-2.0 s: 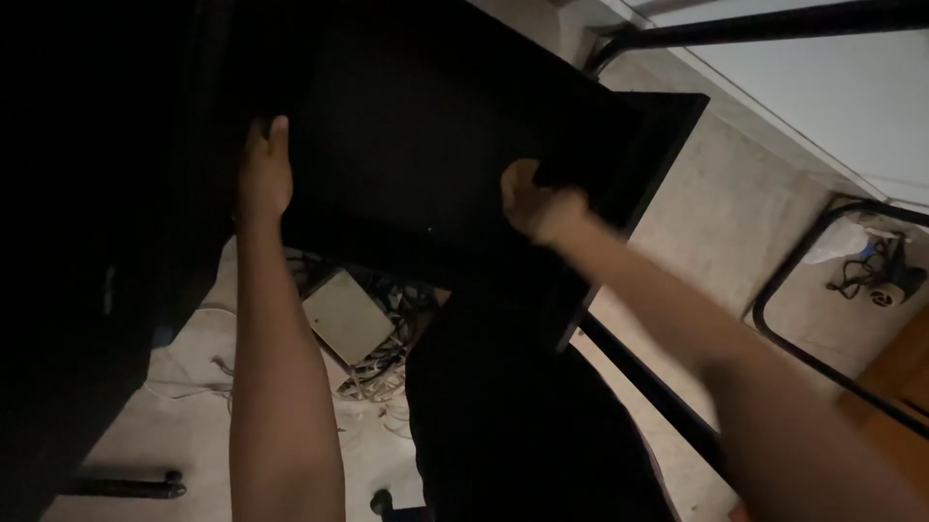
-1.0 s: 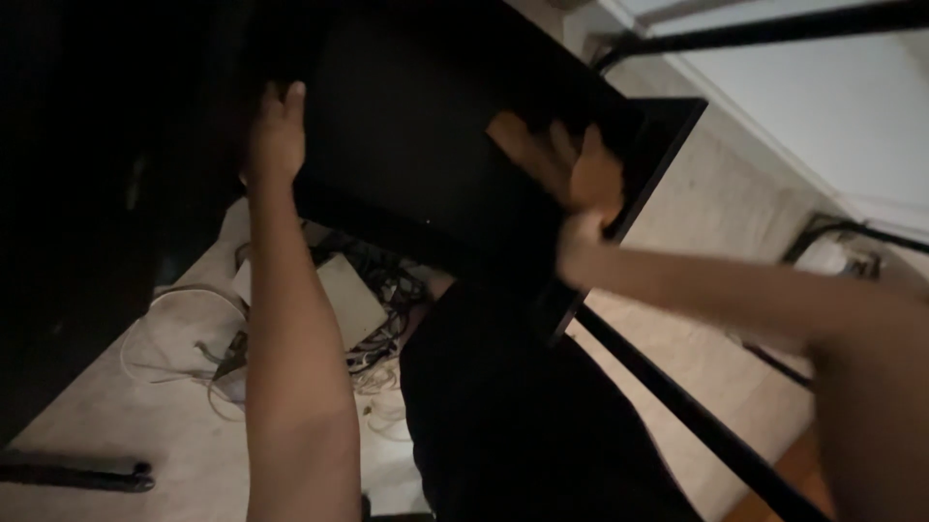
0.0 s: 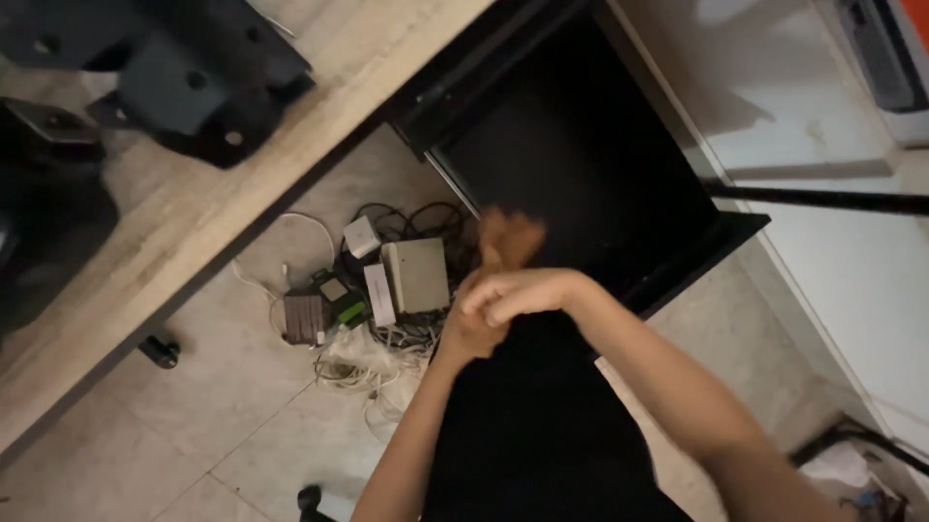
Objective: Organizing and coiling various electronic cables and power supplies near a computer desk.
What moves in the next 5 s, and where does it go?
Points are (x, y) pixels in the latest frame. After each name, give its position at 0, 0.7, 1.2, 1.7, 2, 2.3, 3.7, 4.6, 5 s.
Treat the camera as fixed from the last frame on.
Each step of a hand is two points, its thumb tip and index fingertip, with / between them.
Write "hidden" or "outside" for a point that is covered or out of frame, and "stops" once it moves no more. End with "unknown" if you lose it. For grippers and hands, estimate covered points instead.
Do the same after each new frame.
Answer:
orange cleaning cloth: (507, 242) (438, 287) (455, 297) (445, 314) (387, 377) (332, 416) (336, 397) stops
cream voltage regulator with cord: (417, 276) (417, 276) (417, 276) (417, 276) (417, 276) (417, 276) (383, 250) (436, 179) (422, 188)
left hand: (510, 306)/(498, 276) (430, 303)/(414, 282) (452, 318)/(436, 292) (436, 327)/(426, 312) (373, 391)/(365, 380) (323, 435)/(312, 430) (249, 383)/(261, 380) outside (276, 424)/(258, 401)
right hand: (498, 321)/(504, 320) (525, 266)/(537, 244) (528, 255)/(534, 242) (486, 250)/(495, 225) (403, 306)/(398, 285) (368, 295)/(383, 262) (356, 329)/(365, 265) (406, 289)/(360, 242) (426, 288)/(346, 256)

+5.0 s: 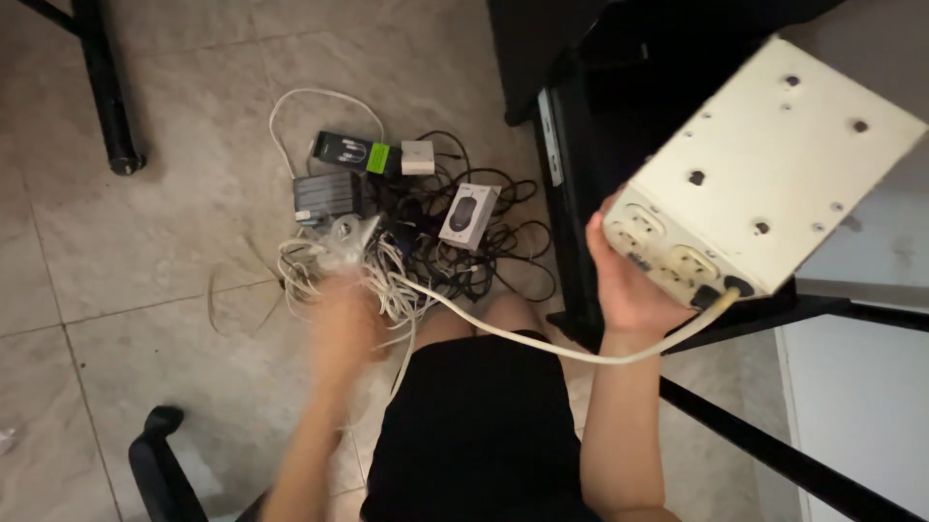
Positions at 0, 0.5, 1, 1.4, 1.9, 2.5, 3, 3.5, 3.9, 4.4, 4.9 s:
cream voltage regulator with cord: (762, 177) (784, 198) (747, 182) (669, 138) (679, 110) (686, 117) (685, 128) (672, 139) stops
left hand: (349, 309)/(346, 276) (377, 311)/(383, 321) unknown
right hand: (746, 265)/(680, 190) (773, 263)/(726, 192) (772, 210)/(880, 176) (690, 161)/(756, 112) (696, 138)/(760, 86) (718, 126)/(761, 79) (714, 128)/(771, 78) (712, 249)/(696, 246) (658, 327)/(643, 292) (696, 285)/(688, 290) (658, 281)/(664, 274)

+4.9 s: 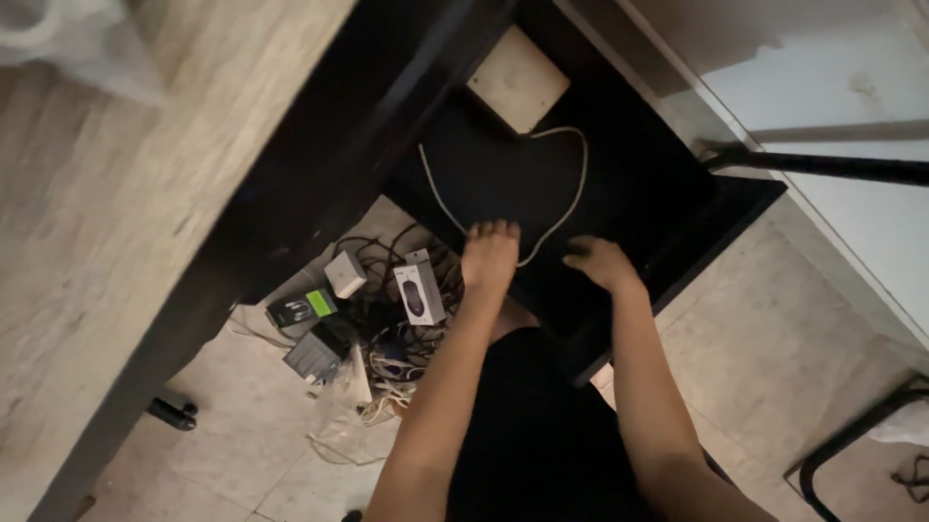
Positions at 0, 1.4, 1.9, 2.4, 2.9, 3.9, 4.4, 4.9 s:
black VGA cable with blue plugs: hidden (324, 394) (324, 394) (324, 394) (328, 388) (171, 486) (251, 398) (237, 410)
clear plastic bag of parts: (343, 391) (343, 391) (289, 411) (273, 441) stops
left hand: (508, 239)/(509, 233) (293, 410)/(268, 406) (269, 404)/(247, 399) (341, 399)/(323, 384) (303, 405)/(289, 396) (297, 473)/(238, 448) (314, 502)/(309, 488) outside
right hand: (565, 260)/(572, 241) (363, 364)/(364, 353) (409, 344)/(411, 333) (376, 384)/(378, 366) (387, 362)/(387, 358) (209, 431)/(228, 466) (293, 303)/(290, 322) (299, 303)/(272, 344)

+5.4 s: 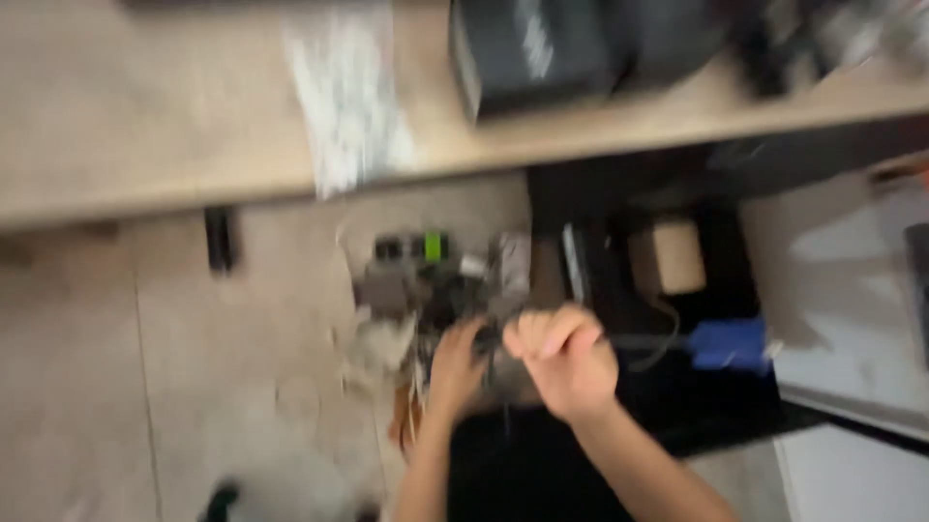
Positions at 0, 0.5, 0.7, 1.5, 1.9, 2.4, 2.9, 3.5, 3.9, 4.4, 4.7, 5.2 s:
black VGA cable with blue plugs: (501, 336) (536, 269) (494, 282) (426, 427) (444, 508) (497, 514) outside outside hidden hidden outside outside
left hand: (487, 355)/(479, 317) (504, 324)/(479, 298) (482, 328)/(448, 317) (398, 456)/(389, 451) (422, 476)/(432, 492) (467, 487)/(479, 486) outside/(438, 520) outside/(562, 495) outside unknown
right hand: (589, 330)/(547, 351) (584, 181)/(599, 136) (555, 175)/(559, 139) (631, 366)/(578, 358) (536, 480)/(510, 488) outside outside unknown

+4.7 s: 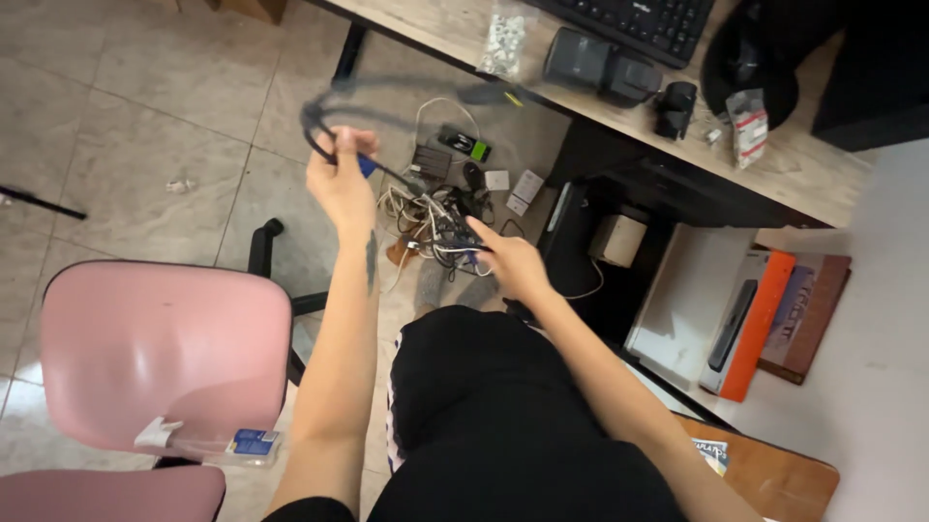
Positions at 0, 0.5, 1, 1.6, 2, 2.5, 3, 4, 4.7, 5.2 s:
black VGA cable with blue plugs: (421, 104) (330, 129) (189, 116) (408, 101) (412, 88) (77, 256) (143, 209) (394, 133) (535, 177) (509, 269)
black audio cable with metal plugs: (462, 248) (462, 248) (495, 204) (530, 179) (498, 185) (290, 243) (353, 163) hidden hidden hidden
left hand: (348, 131)/(363, 136) (364, 161)/(374, 170) (263, 162)/(280, 169) (446, 185)/(451, 161) (455, 182)/(435, 160) (176, 288)/(129, 266) (204, 250)/(218, 246) (396, 228)/(413, 211) (298, 285)/(292, 281) (486, 266)/(459, 214)
right hand: (478, 256)/(470, 216) (496, 248)/(493, 241) (541, 218)/(532, 212) (633, 187)/(617, 192) (616, 193)/(603, 187) (520, 171)/(516, 182) (542, 155)/(526, 176) (459, 327)/(434, 267) (642, 218)/(618, 205) (559, 280)/(536, 264)

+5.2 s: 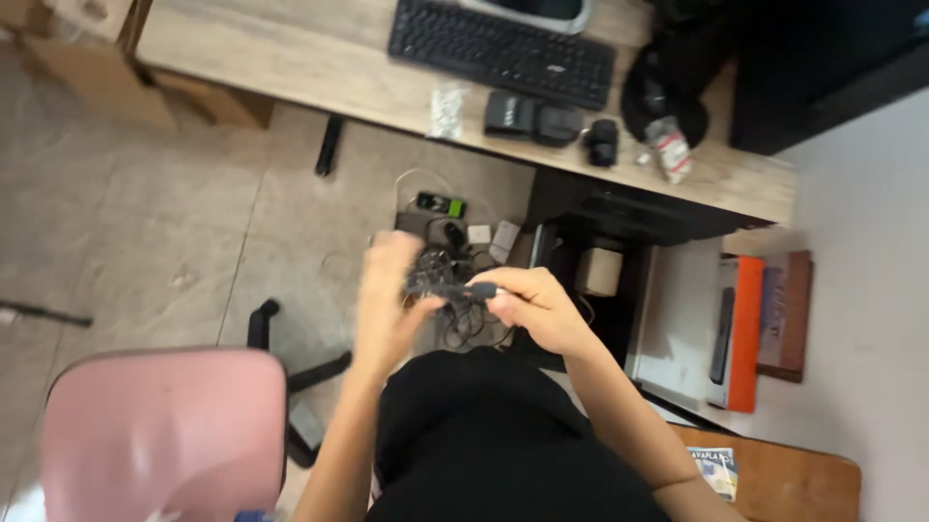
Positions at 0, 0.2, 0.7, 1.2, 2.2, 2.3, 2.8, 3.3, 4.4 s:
black VGA cable with blue plugs: (457, 291) (500, 252) (582, 188) (641, 197) (550, 302) (548, 286) (538, 241) (534, 220) (580, 260)
left hand: (439, 296)/(409, 251) (469, 254)/(474, 254) (540, 187)/(538, 178) (514, 276)/(508, 272) (493, 302)/(518, 303) (488, 293)/(515, 294) (487, 266)/(520, 268) (483, 251)/(518, 254) (516, 272)/(543, 283)
right hand: (502, 294)/(482, 285) (564, 278)/(543, 275) (652, 309)/(637, 319) outside/(910, 279) outside outside outside outside (800, 219)/(851, 174)

